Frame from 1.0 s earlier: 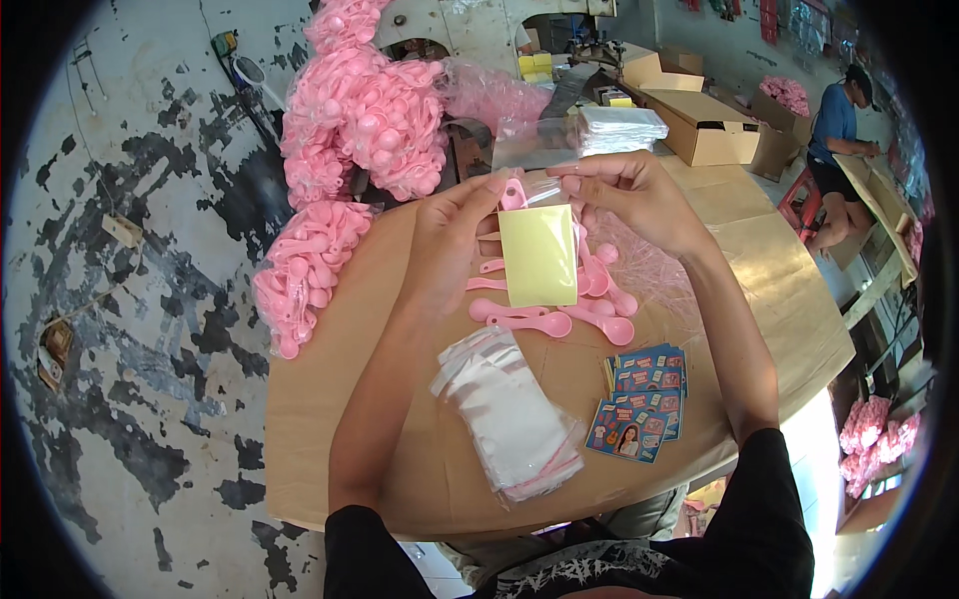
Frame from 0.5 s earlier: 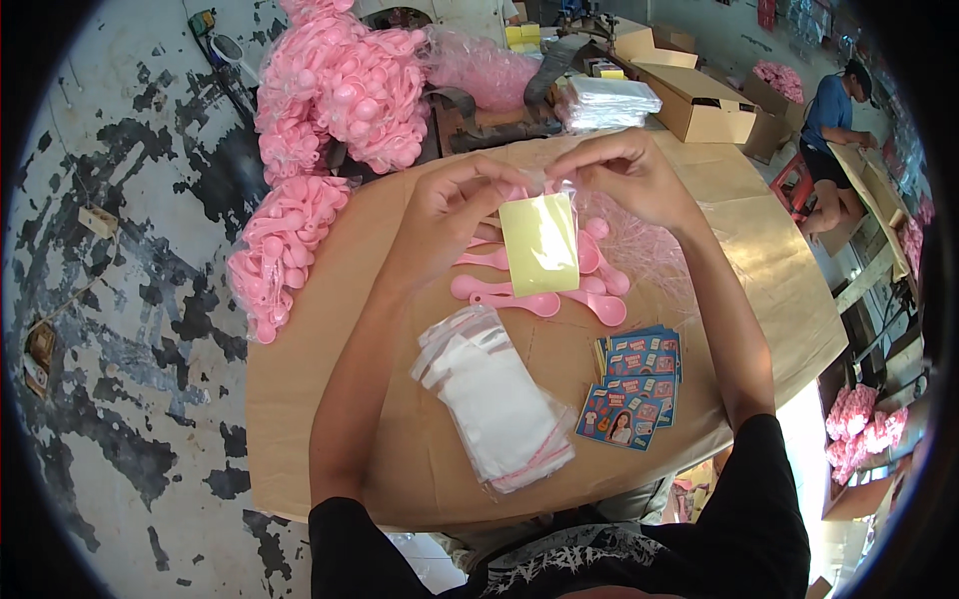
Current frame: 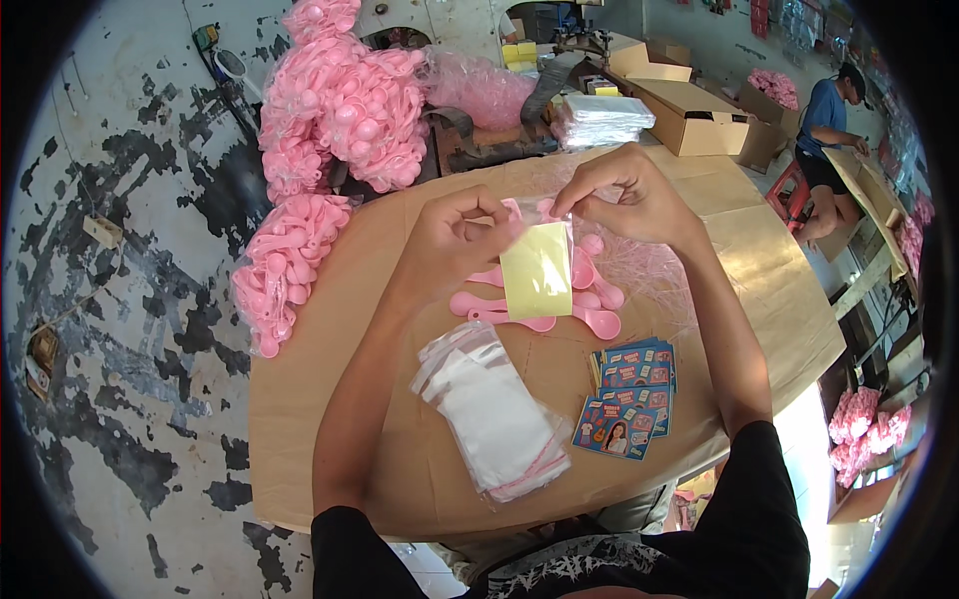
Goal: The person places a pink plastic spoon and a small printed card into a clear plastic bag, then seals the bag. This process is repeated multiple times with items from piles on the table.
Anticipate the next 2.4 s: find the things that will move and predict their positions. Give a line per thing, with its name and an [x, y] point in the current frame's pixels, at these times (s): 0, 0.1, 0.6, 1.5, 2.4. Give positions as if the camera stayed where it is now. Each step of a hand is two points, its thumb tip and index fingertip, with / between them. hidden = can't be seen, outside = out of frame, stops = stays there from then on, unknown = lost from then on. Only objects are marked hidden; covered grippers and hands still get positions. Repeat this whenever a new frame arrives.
clear bag packed with yellow-backed card and pink spoon: [536, 262] [542, 259] [708, 296] hidden hidden
empty clear plastic bag: [493, 410] [493, 410] [493, 410] [502, 413] [521, 323]
left hand: [512, 228]/[508, 227] [524, 240]/[508, 231] [419, 176]/[406, 129] [500, 423]/[495, 416] [527, 290]/[552, 283]
right hand: [582, 204]/[563, 212] [594, 190]/[572, 191] [726, 287]/[696, 238] [544, 402]/[567, 401] [600, 406]/[600, 375]

